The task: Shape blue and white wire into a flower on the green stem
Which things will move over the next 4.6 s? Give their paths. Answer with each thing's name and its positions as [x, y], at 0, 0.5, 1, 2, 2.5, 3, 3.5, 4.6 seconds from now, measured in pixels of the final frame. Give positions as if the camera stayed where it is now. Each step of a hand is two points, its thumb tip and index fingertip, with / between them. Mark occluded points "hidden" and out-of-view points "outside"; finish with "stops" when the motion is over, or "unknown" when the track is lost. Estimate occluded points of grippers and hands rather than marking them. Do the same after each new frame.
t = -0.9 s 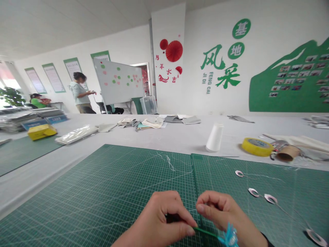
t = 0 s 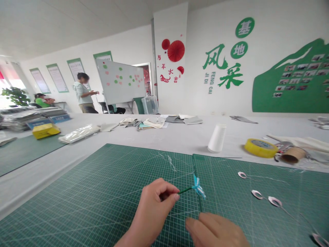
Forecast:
blue and white wire flower on green stem: [193, 187] [202, 227] [207, 246] [192, 182] [199, 196] [206, 227] [210, 244] [196, 186]
left hand: [177, 195]/[179, 197] [186, 223]/[194, 228] [202, 246]/[207, 244] [179, 193]/[179, 194] [180, 199]/[184, 203] [189, 221]/[196, 226] [198, 240]/[206, 241] [184, 197]/[180, 197]

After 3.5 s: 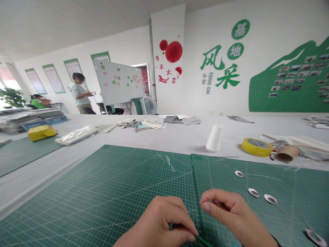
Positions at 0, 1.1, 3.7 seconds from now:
blue and white wire flower on green stem: [207, 243] [194, 186] [197, 219]
left hand: [195, 239]/[203, 239] [181, 196]/[178, 197] [179, 211]/[184, 222]
right hand: [200, 203]/[202, 212] [192, 202]/[197, 214] [204, 210]/[196, 208]

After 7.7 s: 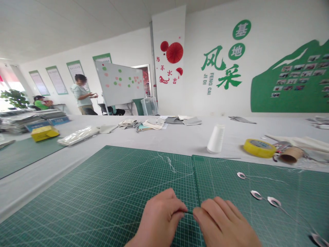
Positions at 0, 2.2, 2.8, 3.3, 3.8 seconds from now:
blue and white wire flower on green stem: [191, 213] [206, 238] [198, 199] [196, 198] [198, 231]
left hand: [180, 212]/[188, 216] [184, 225]/[195, 234] [184, 212]/[185, 208] [178, 207]/[183, 206] [180, 222]/[190, 232]

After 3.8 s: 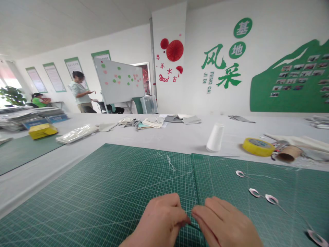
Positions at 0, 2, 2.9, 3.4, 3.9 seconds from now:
blue and white wire flower on green stem: [197, 228] [192, 219] [210, 219] [194, 191] [197, 215]
left hand: [180, 220]/[189, 230] [179, 215]/[188, 222] [191, 224]/[191, 219] [181, 205]/[180, 201] [180, 209]/[186, 217]
right hand: [201, 210]/[196, 219] [203, 208]/[195, 216] [194, 215]/[200, 226] [194, 219]/[189, 227] unknown

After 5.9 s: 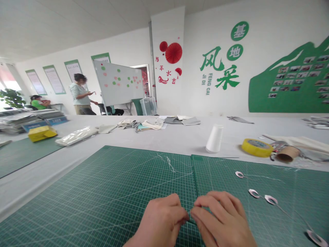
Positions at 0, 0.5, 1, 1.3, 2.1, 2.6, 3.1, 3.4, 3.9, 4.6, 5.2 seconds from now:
blue and white wire flower on green stem: [194, 223] [194, 208] [195, 193] [188, 184] [197, 194] [190, 185] [193, 187] [192, 186] [191, 186] [194, 186] [196, 186]
left hand: [180, 218]/[189, 227] [191, 239]/outside [185, 209]/[183, 204] [183, 201]/[179, 197] [192, 210]/[188, 208] [187, 202]/[182, 199] [191, 204]/[186, 201] [190, 202]/[186, 199] [189, 200]/[185, 198] [192, 200]/[186, 195] [190, 197]/[186, 210]
right hand: [199, 210]/[192, 217] [201, 226]/[208, 232] [191, 218]/[195, 231] [196, 206]/[199, 219] [187, 208]/[185, 211] [194, 208]/[188, 199] [184, 205]/[183, 207] [189, 200]/[187, 208] [187, 206]/[182, 189] [186, 195]/[186, 204] [189, 197]/[192, 208]

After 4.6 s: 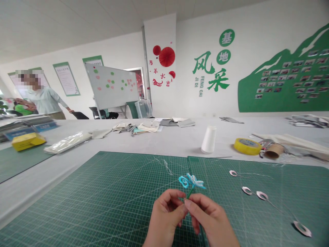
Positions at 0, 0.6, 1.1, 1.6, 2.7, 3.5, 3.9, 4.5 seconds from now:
blue and white wire flower on green stem: [191, 188] [193, 188] [191, 183] [199, 195] [208, 204] [215, 217] [206, 195] [199, 189]
left hand: [190, 202]/[185, 197] [188, 199]/[185, 213] [183, 195]/[181, 205] [181, 203]/[184, 213] [188, 209]/[190, 220] [197, 222]/[195, 236] [192, 212]/[188, 220] [187, 206]/[184, 206]
right hand: [184, 198]/[184, 207] [188, 199]/[190, 210] [191, 210]/[186, 214] [197, 215]/[186, 213] [196, 213]/[199, 224] [194, 220]/[197, 227] [196, 216]/[199, 228] [199, 206]/[203, 220]

